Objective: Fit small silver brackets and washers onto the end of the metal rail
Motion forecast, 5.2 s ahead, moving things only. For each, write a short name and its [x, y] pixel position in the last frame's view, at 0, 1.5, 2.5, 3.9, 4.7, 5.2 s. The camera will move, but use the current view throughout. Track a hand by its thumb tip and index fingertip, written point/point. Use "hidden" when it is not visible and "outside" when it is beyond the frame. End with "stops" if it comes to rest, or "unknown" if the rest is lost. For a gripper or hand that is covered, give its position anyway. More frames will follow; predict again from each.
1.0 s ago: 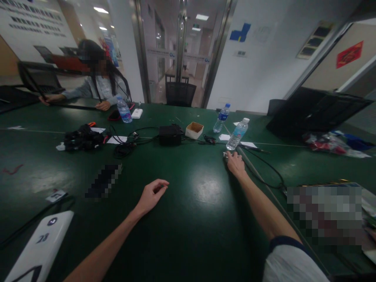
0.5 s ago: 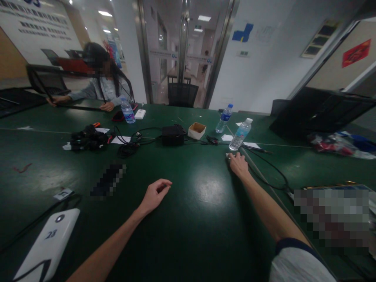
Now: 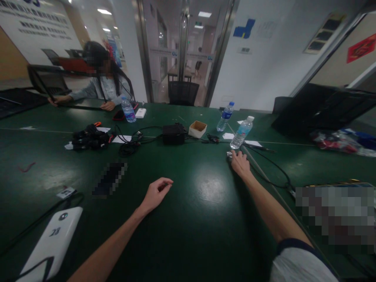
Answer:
right hand: [234, 157]/[231, 152] [234, 159]/[232, 149] [231, 156]/[240, 153] [232, 157]/[235, 160] stops

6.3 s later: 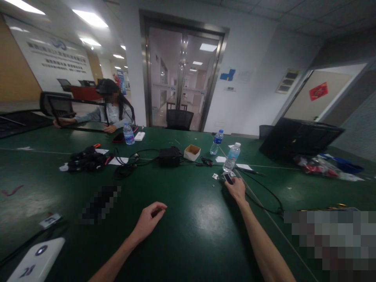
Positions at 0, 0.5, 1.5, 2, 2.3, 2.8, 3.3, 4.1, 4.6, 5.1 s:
silver metal channel rail: [229, 179] [231, 184] [182, 246] [179, 253] [179, 251] [179, 249] [178, 251] [178, 251] [178, 251] [182, 258]
pile of small silver brackets and washers: [221, 176] [221, 176] [221, 176] [222, 178] [222, 178] [201, 177] [195, 209] [201, 213] stops
left hand: [163, 211]/[167, 210] [164, 211]/[167, 210] [172, 225]/[176, 222] [171, 226]/[178, 225] [171, 226]/[178, 225] [171, 227]/[178, 225] [172, 227]/[178, 225] [171, 227]/[178, 225] [170, 227]/[178, 225] [174, 234]/[183, 233]
right hand: [227, 181]/[229, 180] [231, 179]/[228, 182] [180, 230]/[185, 230] [226, 183]/[234, 179] [224, 182]/[231, 177] [196, 177]/[197, 172] [192, 211]/[189, 199] [196, 192]/[192, 184] [214, 215]/[204, 209] [215, 213]/[211, 211]

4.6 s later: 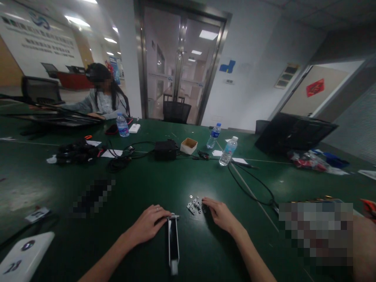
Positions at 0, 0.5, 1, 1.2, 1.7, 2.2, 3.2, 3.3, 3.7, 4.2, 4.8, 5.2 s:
silver metal channel rail: [173, 243] [177, 249] [176, 250] [178, 251] [180, 246] stops
left hand: [165, 219]/[173, 217] [169, 226]/[179, 225] [172, 230]/[178, 227] [175, 230]/[180, 227] [175, 226]/[178, 223] [175, 225]/[177, 222] stops
right hand: [209, 208]/[199, 202] [210, 205]/[206, 204] [206, 201]/[202, 198] [204, 198]/[202, 198] [204, 199]/[200, 198] [204, 202]/[201, 195] [188, 226]/[184, 220] [187, 227]/[184, 221] [182, 231]/[183, 221] [212, 200]/[209, 199] [212, 204]/[209, 202] [209, 202]/[207, 201]

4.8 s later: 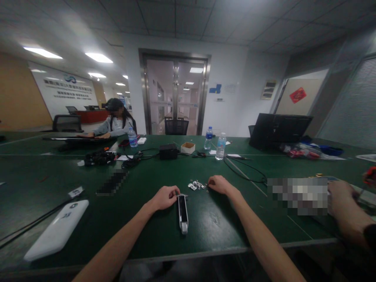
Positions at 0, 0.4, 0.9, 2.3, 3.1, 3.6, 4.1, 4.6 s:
right hand: [210, 186]/[208, 185] [208, 185]/[206, 185] [197, 185]/[196, 186] [192, 188]/[192, 188] [208, 192]/[206, 192] [190, 196]/[190, 197] [190, 197]/[189, 197] [187, 197]/[187, 197]

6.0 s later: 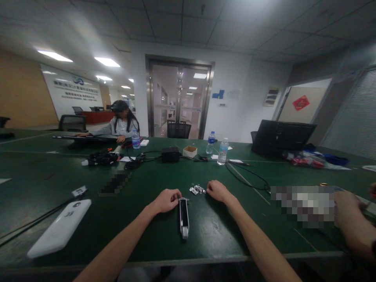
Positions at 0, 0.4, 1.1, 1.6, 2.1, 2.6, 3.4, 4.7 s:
right hand: [208, 189]/[208, 191] [194, 196]/[193, 199] [193, 198]/[193, 201] [193, 202]/[193, 202] [192, 202]/[191, 201] stops

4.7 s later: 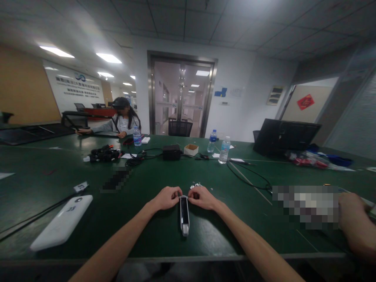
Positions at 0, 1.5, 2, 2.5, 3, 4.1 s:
right hand: [190, 199]/[190, 200] [192, 198]/[191, 199] [205, 186]/[202, 187] [204, 188]/[200, 185] [202, 189]/[198, 187] [194, 198]/[193, 199]

